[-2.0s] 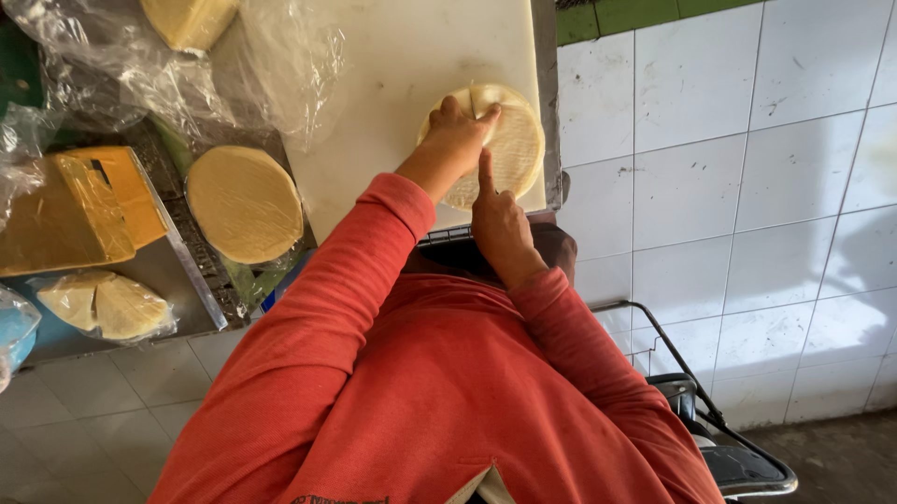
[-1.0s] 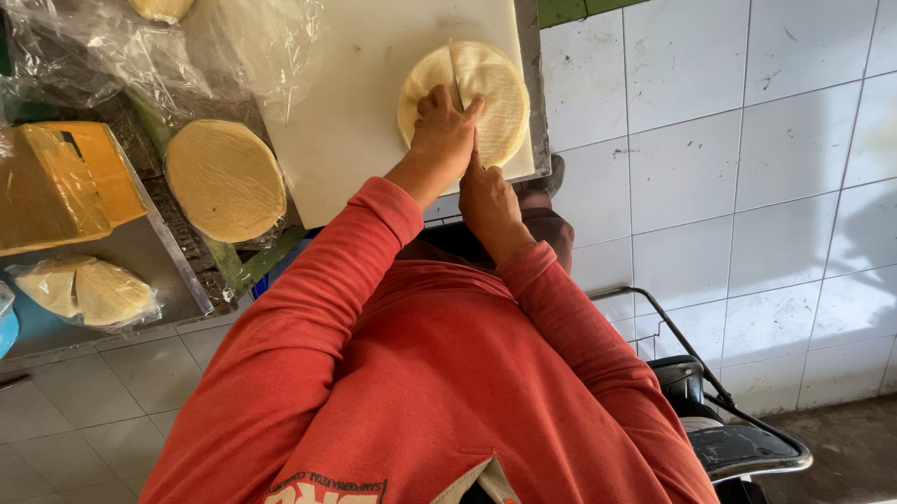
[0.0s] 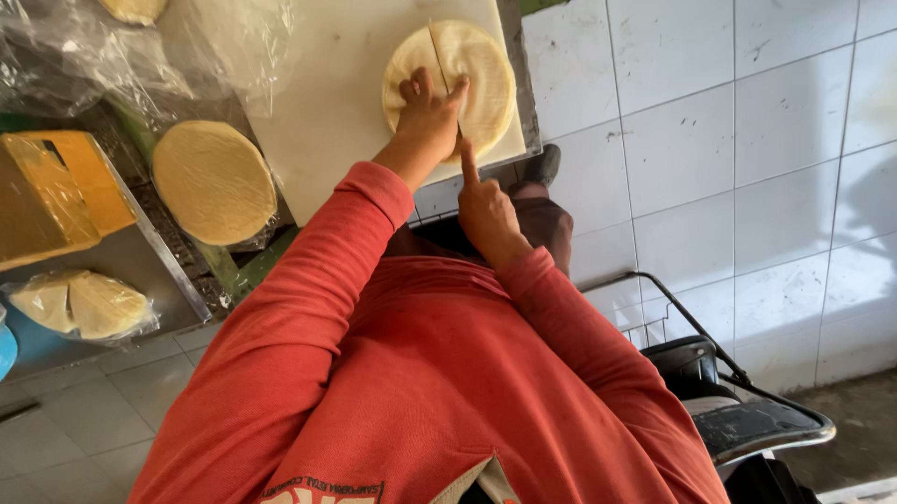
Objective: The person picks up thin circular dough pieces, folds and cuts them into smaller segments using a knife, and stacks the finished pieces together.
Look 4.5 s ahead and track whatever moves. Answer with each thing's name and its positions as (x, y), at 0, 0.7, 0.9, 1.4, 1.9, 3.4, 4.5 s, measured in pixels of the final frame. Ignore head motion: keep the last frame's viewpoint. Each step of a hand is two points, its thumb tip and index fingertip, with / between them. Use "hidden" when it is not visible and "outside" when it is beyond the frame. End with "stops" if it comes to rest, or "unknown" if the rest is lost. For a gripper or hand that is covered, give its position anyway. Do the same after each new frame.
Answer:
kitchen knife: (457, 126) (464, 141) (468, 159) (480, 191) (466, 139) (459, 135) (492, 109)
left hand: (451, 139)/(464, 75) (442, 121)/(460, 70) (441, 121)/(461, 70) (431, 129)/(458, 74) (432, 128)/(424, 83) (430, 130)/(421, 84) (380, 150)/(355, 123)
right hand: (472, 203)/(478, 145) (475, 212)/(482, 160) (476, 224)/(482, 177) (494, 253)/(497, 207) (470, 202)/(481, 148) (464, 200)/(471, 146) (504, 158)/(514, 132)

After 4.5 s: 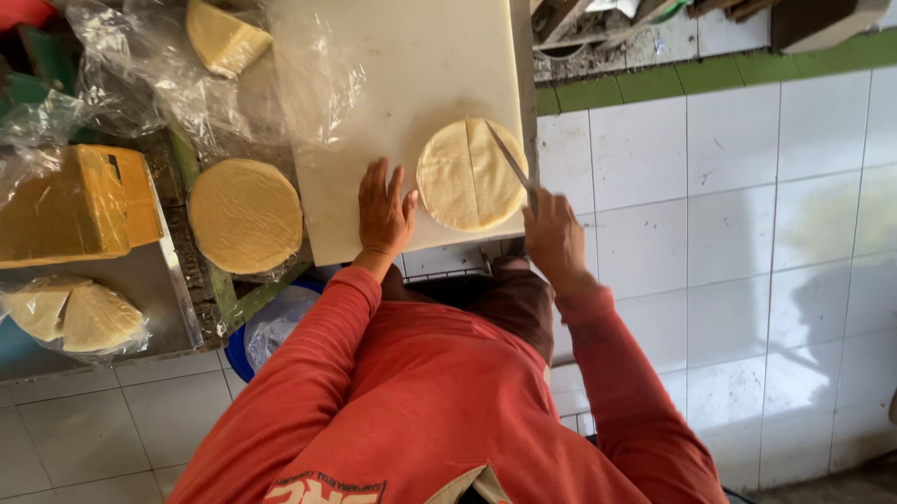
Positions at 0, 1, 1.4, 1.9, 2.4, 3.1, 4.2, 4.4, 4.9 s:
kitchen knife: (517, 169) (433, 55) stops
stack of thin pale dough sheets: (471, 175) (471, 175) (471, 175) (471, 175) (471, 175) (468, 157) (394, 159) (387, 156) (393, 163)
left hand: (413, 191)/(396, 165) (410, 191)/(392, 162) (414, 190)/(396, 161) (426, 142)/(405, 129) (438, 154)/(414, 149) (443, 154)/(424, 149) (371, 165)/(373, 172) (368, 174)/(373, 177) (392, 180)/(377, 189)
right hand: (525, 210)/(536, 189) (528, 154)/(529, 134) (510, 157)/(515, 130) (524, 178)/(529, 160) (548, 182)/(553, 168) (567, 211)/(573, 200) (431, 174)/(426, 198) (424, 152)/(413, 173) (424, 135)/(424, 169)

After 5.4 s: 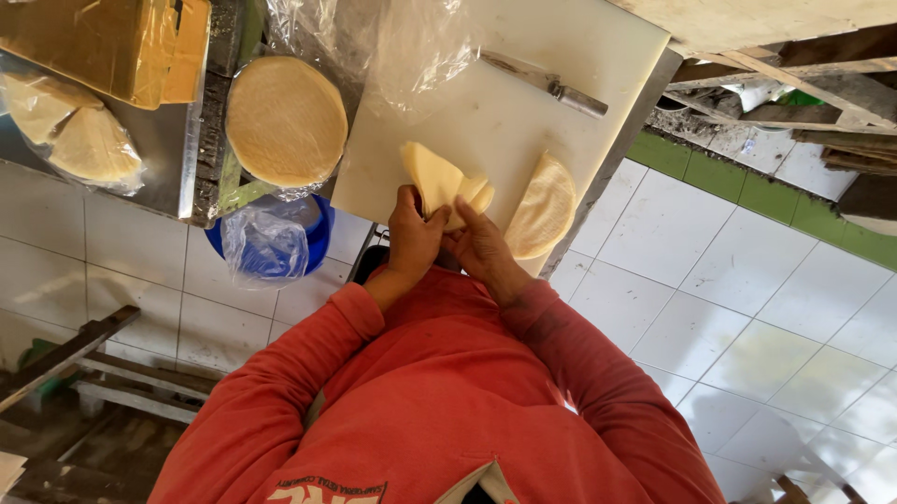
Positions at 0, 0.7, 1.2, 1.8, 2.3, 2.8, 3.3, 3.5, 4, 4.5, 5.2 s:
stack of thin pale dough sheets: (443, 186) (416, 191) (427, 219) (433, 235) (489, 234) (485, 234) (486, 236) (481, 236) (482, 243) (482, 242) (487, 251)
left hand: (447, 204)/(424, 192) (415, 204)/(400, 190) (403, 226)/(410, 228) (403, 237)/(393, 229) (475, 265)/(476, 261) (474, 266)/(473, 265) (473, 267)/(467, 269) (470, 266)/(453, 265) (470, 270)/(455, 268) (472, 272)/(457, 267) (514, 256)/(510, 226)
right hand: (458, 199)/(449, 195) (458, 184)/(446, 180) (466, 200)/(473, 193) (469, 212)/(478, 209) (503, 194)/(512, 182) (498, 191)/(508, 177) (509, 187)/(517, 171) (505, 194)/(509, 167) (502, 200)/(505, 172) (501, 199)/(505, 177) (502, 240)/(508, 219)

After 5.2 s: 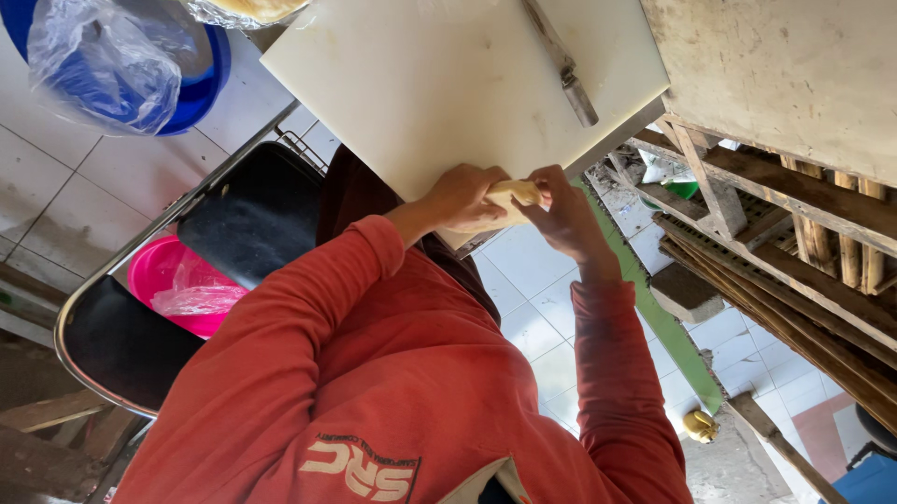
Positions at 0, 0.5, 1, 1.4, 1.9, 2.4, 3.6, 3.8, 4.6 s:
kitchen knife: (561, 62) (561, 62) (561, 62) (562, 69) (534, 145) (502, 152) (497, 151) (496, 151) (487, 148)
stack of thin pale dough sheets: (502, 202) (486, 185) (492, 125) (488, 115) stops
left hand: (502, 215)/(507, 184) (448, 191)/(442, 170) (445, 135)/(433, 102) (487, 193)/(504, 142) (488, 194)/(494, 138) (483, 183)/(491, 137) (479, 174)/(499, 122) stops
right hand: (516, 196)/(531, 178) (515, 175)/(523, 162) (517, 123)/(538, 109) (567, 107)/(585, 81) (529, 178)/(538, 153) (507, 194)/(511, 162) (502, 183)/(517, 187) (507, 185)/(520, 189) (500, 187)/(510, 187)

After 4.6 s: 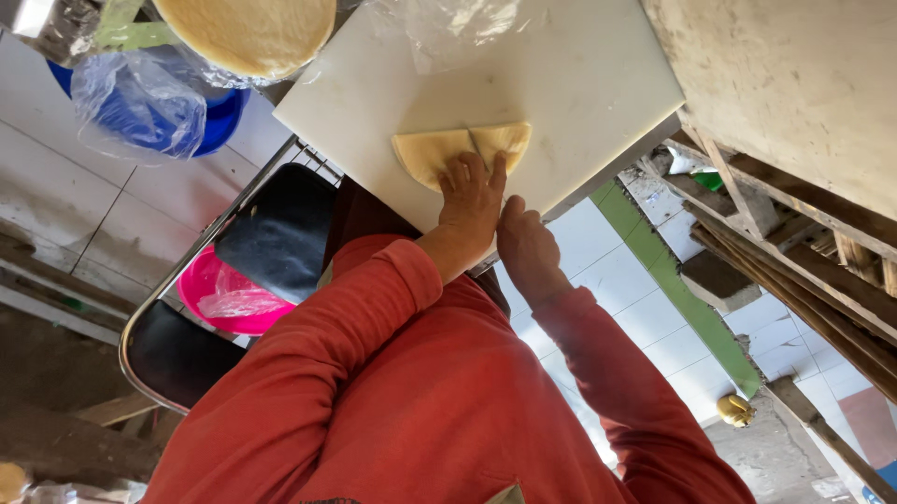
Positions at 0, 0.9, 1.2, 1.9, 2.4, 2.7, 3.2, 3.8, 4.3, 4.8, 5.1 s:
kitchen knife: (493, 176) (489, 163) (490, 175) (494, 176) (480, 153) (496, 179) (524, 275) (510, 280) (485, 269) (485, 213) (468, 169)
stack of thin pale dough sheets: (462, 155) (462, 155) (462, 155) (462, 155) (462, 155) (462, 155) (479, 152) (473, 141) (485, 122) (477, 121) (476, 120)
left hand: (484, 206)/(498, 149) (481, 196)/(495, 145) (474, 196)/(491, 140) (470, 191)/(490, 137) (465, 197)/(488, 135) (468, 183)/(491, 130) (416, 124)/(400, 78) (416, 131)/(405, 102) (428, 122)/(425, 100) (428, 122)/(422, 93) (448, 126)/(473, 97)
right hand: (507, 217)/(518, 215) (501, 208)/(508, 205) (502, 212)/(513, 212) (505, 216)/(518, 220) (495, 199)/(504, 195) (514, 229)/(519, 227) (517, 299)/(526, 305) (491, 297)/(495, 306) (462, 287)/(459, 299) (459, 239)/(467, 244) (440, 199)/(452, 207)

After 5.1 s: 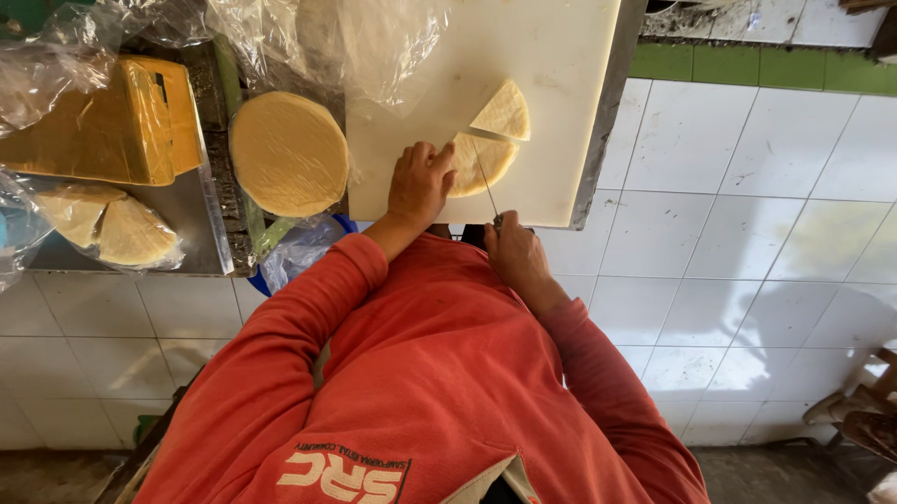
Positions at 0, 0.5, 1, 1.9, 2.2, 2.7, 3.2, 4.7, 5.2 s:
kitchen knife: (489, 192) (479, 185) (479, 182) (477, 179) (474, 175) (478, 189) (476, 185) (486, 212) (476, 185)
left hand: (453, 176)/(452, 145) (457, 172)/(461, 140) (422, 173)/(424, 137) (460, 202)/(468, 171) (463, 206)/(483, 160) (457, 207)/(469, 174) (458, 205)/(469, 171) (461, 206)/(483, 157) (459, 214)/(480, 166)
right hand: (486, 228)/(502, 226) (475, 216)/(492, 217) (477, 211)/(493, 215) (481, 218)/(495, 217) (477, 215)/(490, 213) (481, 223)/(495, 225) (478, 215)/(492, 220) (488, 250)/(505, 254) (477, 222)/(491, 225)

